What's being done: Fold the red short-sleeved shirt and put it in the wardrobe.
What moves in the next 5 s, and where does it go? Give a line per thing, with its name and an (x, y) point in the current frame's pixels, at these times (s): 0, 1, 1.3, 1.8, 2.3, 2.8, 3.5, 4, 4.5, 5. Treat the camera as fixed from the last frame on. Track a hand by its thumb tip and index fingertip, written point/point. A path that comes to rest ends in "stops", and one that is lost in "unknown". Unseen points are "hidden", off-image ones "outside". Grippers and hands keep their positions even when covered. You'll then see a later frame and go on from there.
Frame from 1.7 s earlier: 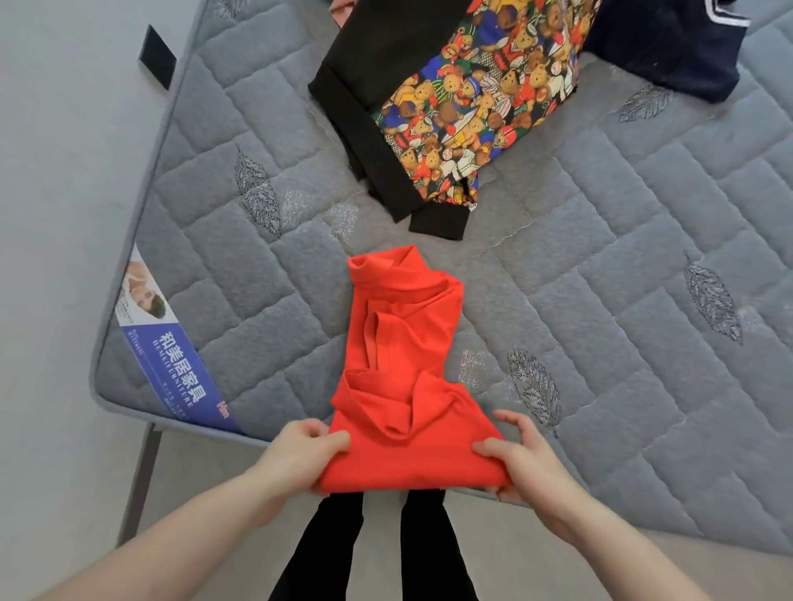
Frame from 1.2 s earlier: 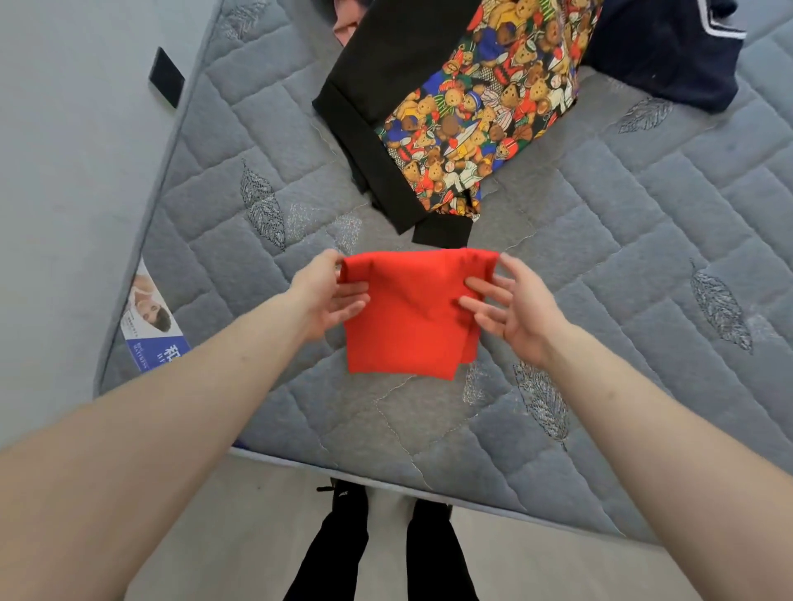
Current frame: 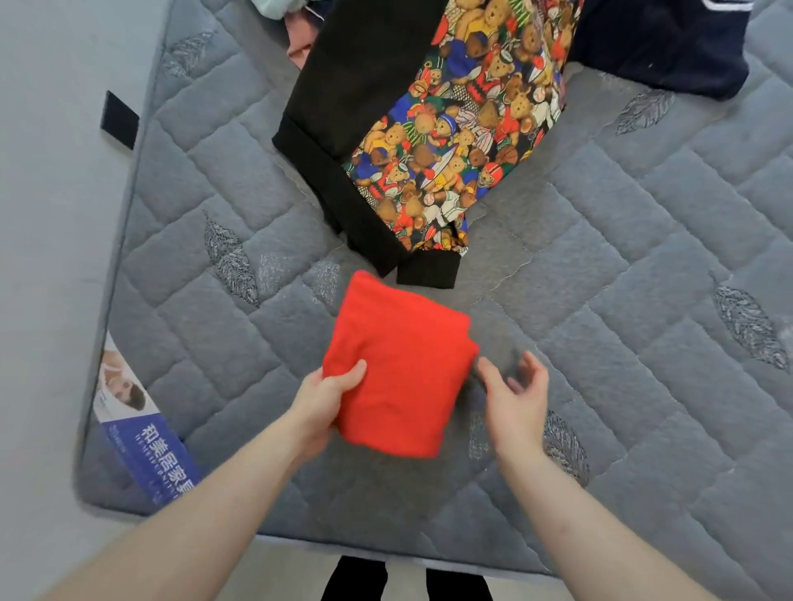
red short-sleeved shirt: (400, 366) outside hidden hidden hidden hidden hidden hidden hidden hidden
left hand: (369, 370)/(370, 365) outside/(428, 600) unknown
right hand: (480, 357)/(518, 346) outside/(706, 555) unknown

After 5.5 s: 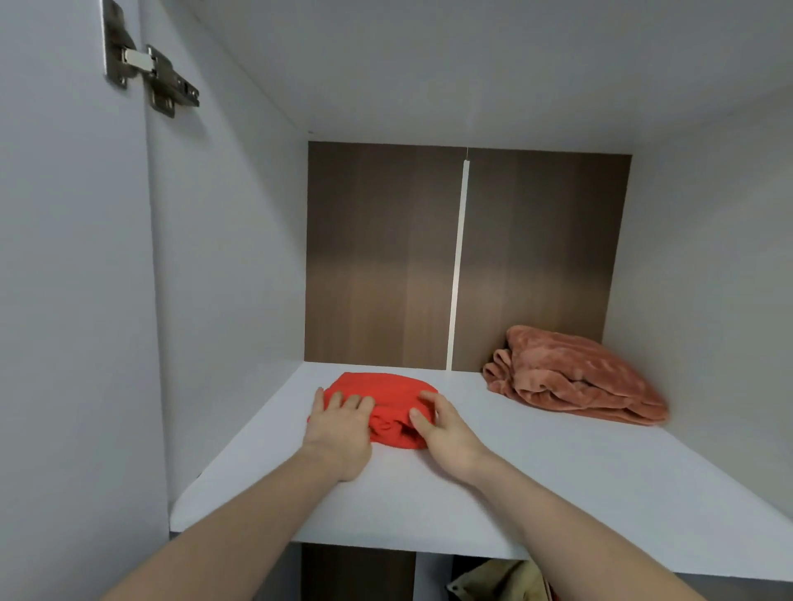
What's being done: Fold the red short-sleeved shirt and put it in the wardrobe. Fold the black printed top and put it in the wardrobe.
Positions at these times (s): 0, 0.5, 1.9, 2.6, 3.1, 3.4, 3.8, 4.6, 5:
red short-sleeved shirt: (382, 405) (356, 386) (334, 369) (334, 373) (334, 373) (334, 373) hidden hidden hidden
left hand: (361, 426)/(367, 398) (401, 408)/(397, 379) (390, 416)/(376, 372) (405, 446)/(391, 420) (461, 521)/(441, 475) outside unknown
right hand: (409, 413)/(419, 396) (450, 412)/(465, 401) (451, 414)/(464, 403) (452, 447)/(466, 427) (519, 589)/(509, 520) outside unknown

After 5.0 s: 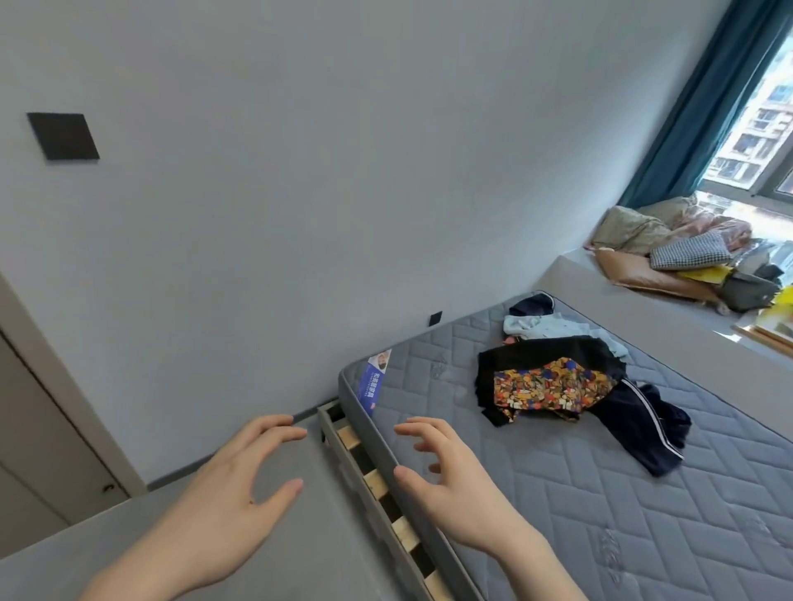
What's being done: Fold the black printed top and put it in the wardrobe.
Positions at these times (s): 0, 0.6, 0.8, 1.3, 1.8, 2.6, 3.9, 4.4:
black top with teddy bear print: (545, 374) (545, 374) (545, 374) (545, 374) (545, 374) (536, 377) (457, 362) (436, 336)
left hand: (303, 476)/(309, 436) (409, 336)/(420, 322) (412, 324)/(423, 314) (404, 343)/(411, 342) (413, 359)/(417, 358) (408, 397)/(416, 388) (372, 370)/(387, 368) (415, 337)/(426, 335)
right hand: (398, 464)/(393, 427) (470, 367)/(473, 346) (468, 354)/(473, 339) (479, 359)/(484, 348) (480, 385)/(489, 381) (479, 396)/(480, 398) (406, 384)/(404, 383) (462, 288)/(460, 284)

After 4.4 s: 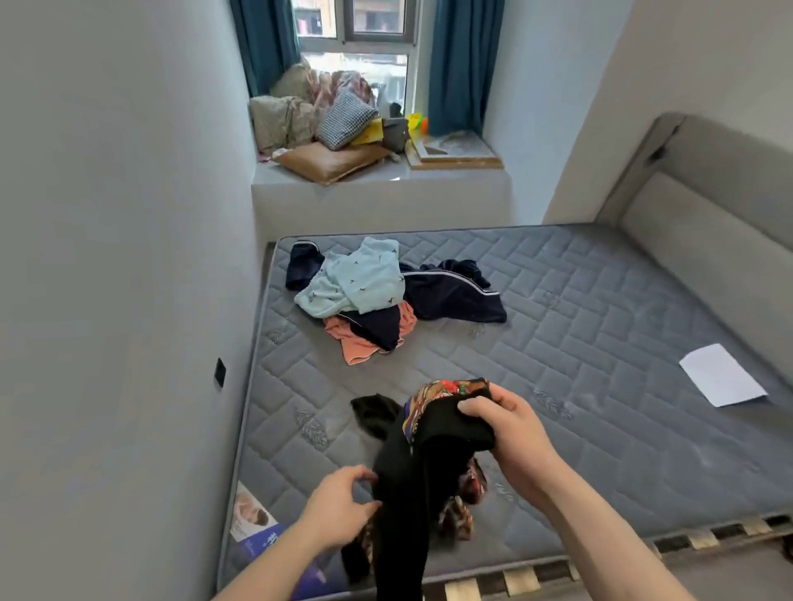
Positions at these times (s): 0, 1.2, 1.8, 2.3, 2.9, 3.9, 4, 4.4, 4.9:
black top with teddy bear print: (415, 477) (413, 424) (402, 254) (394, 182) (393, 279) (414, 257) (413, 293) (411, 443) (414, 479)
left hand: (379, 507)/(378, 478) (284, 434)/(297, 425) (272, 54)/(267, 73) outside (265, 150)/(240, 149) (282, 200)/(281, 197) (294, 266)/(293, 264) (340, 507)/(326, 512) (344, 566)/(343, 555)
right hand: (454, 412)/(451, 413) (507, 324)/(507, 323) (580, 81)/(569, 84) (628, 33)/(617, 39) (588, 97)/(584, 111) (633, 185)/(632, 184) (615, 235)/(611, 236) (559, 452)/(562, 474) (572, 535)/(567, 545)

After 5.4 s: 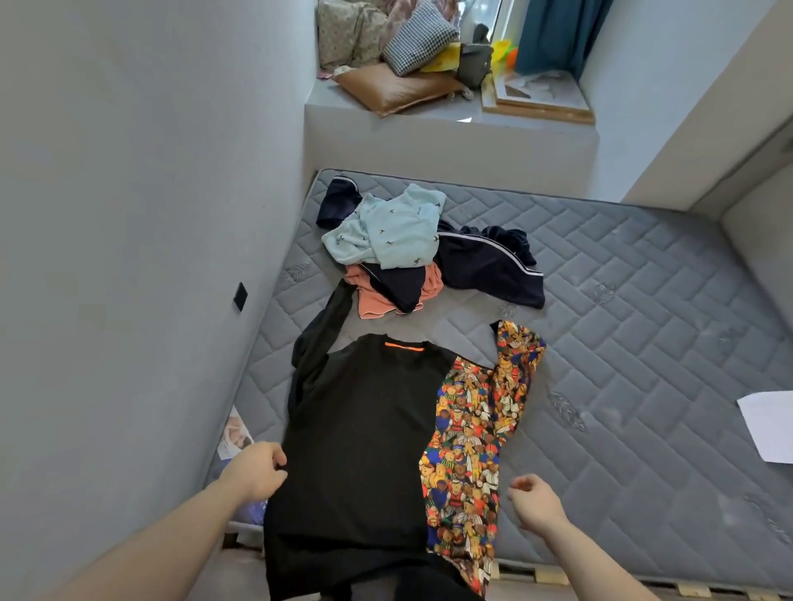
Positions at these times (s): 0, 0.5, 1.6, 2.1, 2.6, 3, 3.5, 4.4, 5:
black top with teddy bear print: (394, 452) (394, 452) (370, 430) (371, 433) (382, 431) (385, 439) (392, 449) (387, 450) (376, 432)
left hand: (282, 472)/(282, 464) (311, 389)/(303, 379) (252, 343)/(256, 344) (278, 334)/(276, 330) (344, 371)/(360, 363) (360, 372)/(366, 357) (401, 406)/(398, 361) (412, 417)/(398, 382) (365, 348)/(369, 351)
right hand: (508, 492)/(509, 490) (443, 409)/(445, 399) (327, 365)/(335, 341) (330, 370)/(336, 350) (410, 409)/(419, 392) (423, 421)/(435, 403) (491, 400)/(505, 393) (522, 364)/(516, 367) (386, 408)/(373, 404)

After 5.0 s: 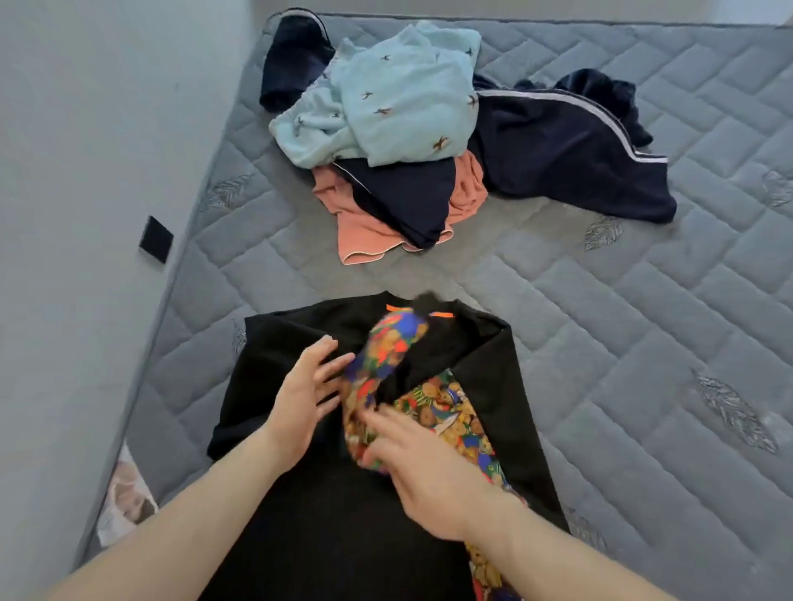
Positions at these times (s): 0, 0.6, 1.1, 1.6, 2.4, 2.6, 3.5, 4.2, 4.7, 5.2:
black top with teddy bear print: (378, 496) (369, 482) (377, 498) (386, 504) (443, 507) (451, 524) (445, 499) (417, 516) (412, 500) (440, 487)
left hand: (333, 344)/(350, 340) (293, 342)/(292, 343) (214, 563)/(176, 564) outside outside/(474, 587) (458, 492)/(424, 454) outside/(426, 582) outside (466, 516)/(434, 478) (410, 412)/(393, 350)
right hand: (393, 464)/(365, 457) (474, 485)/(482, 458) (486, 559)/(516, 505) outside outside outside outside outside outside (488, 364)/(532, 365)

